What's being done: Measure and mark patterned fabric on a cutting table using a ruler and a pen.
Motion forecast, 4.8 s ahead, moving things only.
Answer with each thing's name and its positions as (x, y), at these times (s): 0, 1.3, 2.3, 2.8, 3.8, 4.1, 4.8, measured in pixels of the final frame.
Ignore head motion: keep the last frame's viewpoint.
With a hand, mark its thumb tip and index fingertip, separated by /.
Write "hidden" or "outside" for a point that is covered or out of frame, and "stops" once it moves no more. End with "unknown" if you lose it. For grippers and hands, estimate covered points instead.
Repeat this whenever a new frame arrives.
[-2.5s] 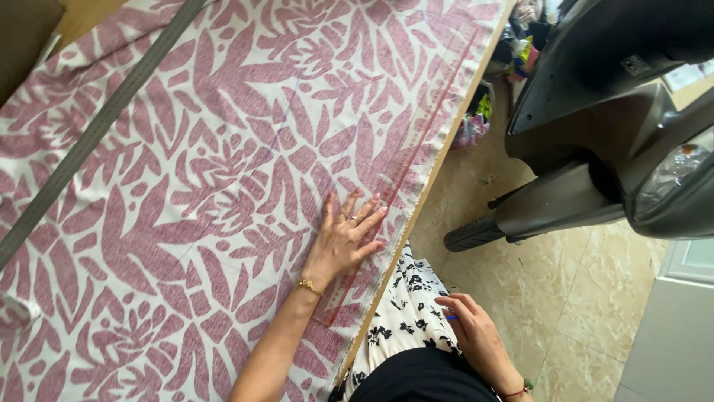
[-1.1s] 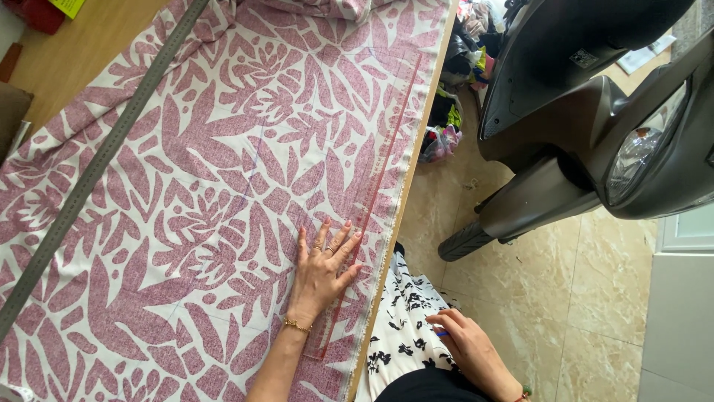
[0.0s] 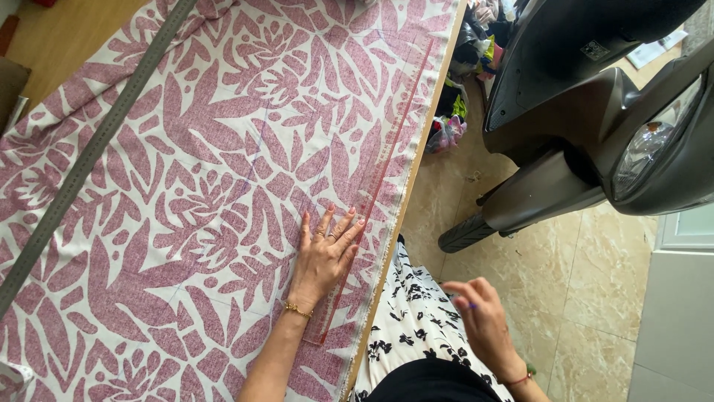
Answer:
clear pink plastic ruler: (370, 190) (373, 186) (382, 161) (384, 148) (387, 152) (388, 153) (375, 188)
blue pen: (471, 306) (424, 133) (441, 100) (425, 112) (427, 86) (416, 137) (420, 182)
left hand: (360, 250)/(361, 225) (355, 210)/(373, 174) (374, 181)/(380, 172) (383, 121)/(401, 96) (387, 130)/(403, 104) (393, 129)/(408, 102) (357, 218)/(373, 202)
right hand: (455, 295)/(446, 286) (420, 133)/(414, 137) (435, 94)/(431, 103) (425, 104)/(420, 111) (423, 82)/(419, 90) (408, 129)/(413, 130) (410, 183)/(409, 178)

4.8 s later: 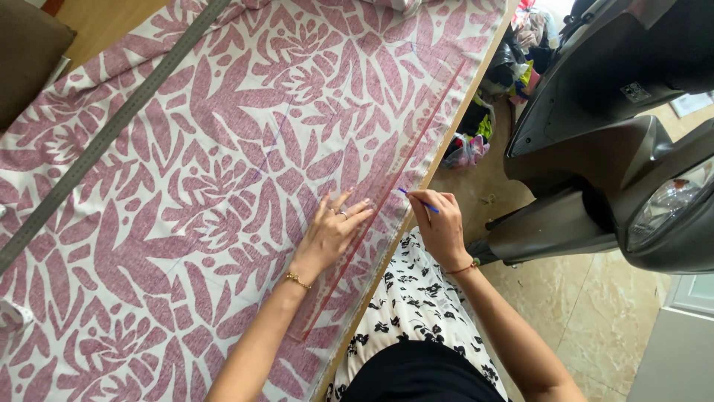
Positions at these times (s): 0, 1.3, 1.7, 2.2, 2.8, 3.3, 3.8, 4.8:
clear pink plastic ruler: (377, 198) (349, 228) (347, 241) (347, 243) (347, 246) (353, 245) stops
blue pen: (421, 201) (409, 280) (407, 295) (418, 371) (393, 382) (391, 252) (368, 284) (346, 324)
left hand: (354, 224)/(373, 210) (337, 269)/(346, 247) (331, 282)/(342, 260) (328, 283)/(340, 261) (339, 282)/(346, 254) (338, 289)/(346, 257) (335, 306)/(349, 255) (336, 307)/(351, 254)
right hand: (410, 200)/(410, 195) (402, 281)/(398, 278) (400, 295)/(396, 290) (410, 372)/(407, 364) (392, 383)/(384, 370) (388, 254)/(387, 243) (359, 286)/(361, 277) (339, 322)/(342, 320)

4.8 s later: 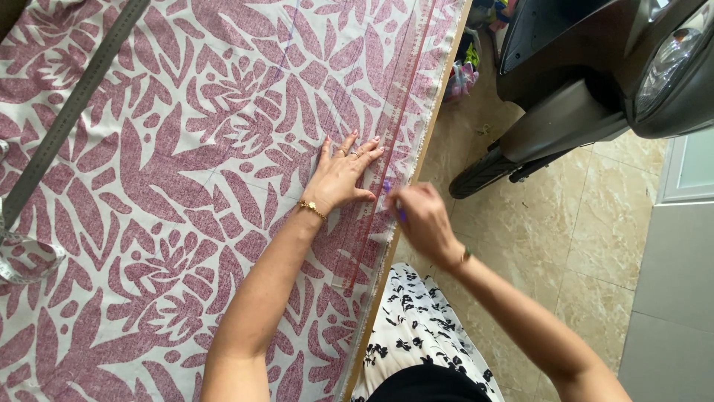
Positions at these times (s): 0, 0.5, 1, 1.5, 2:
blue pen: (395, 202) (411, 153) (396, 197) (379, 274) (382, 236)
right hand: (388, 200)/(390, 201) (406, 154)/(404, 159) (390, 199)/(390, 203) (370, 268)/(375, 265) (373, 225)/(381, 230)

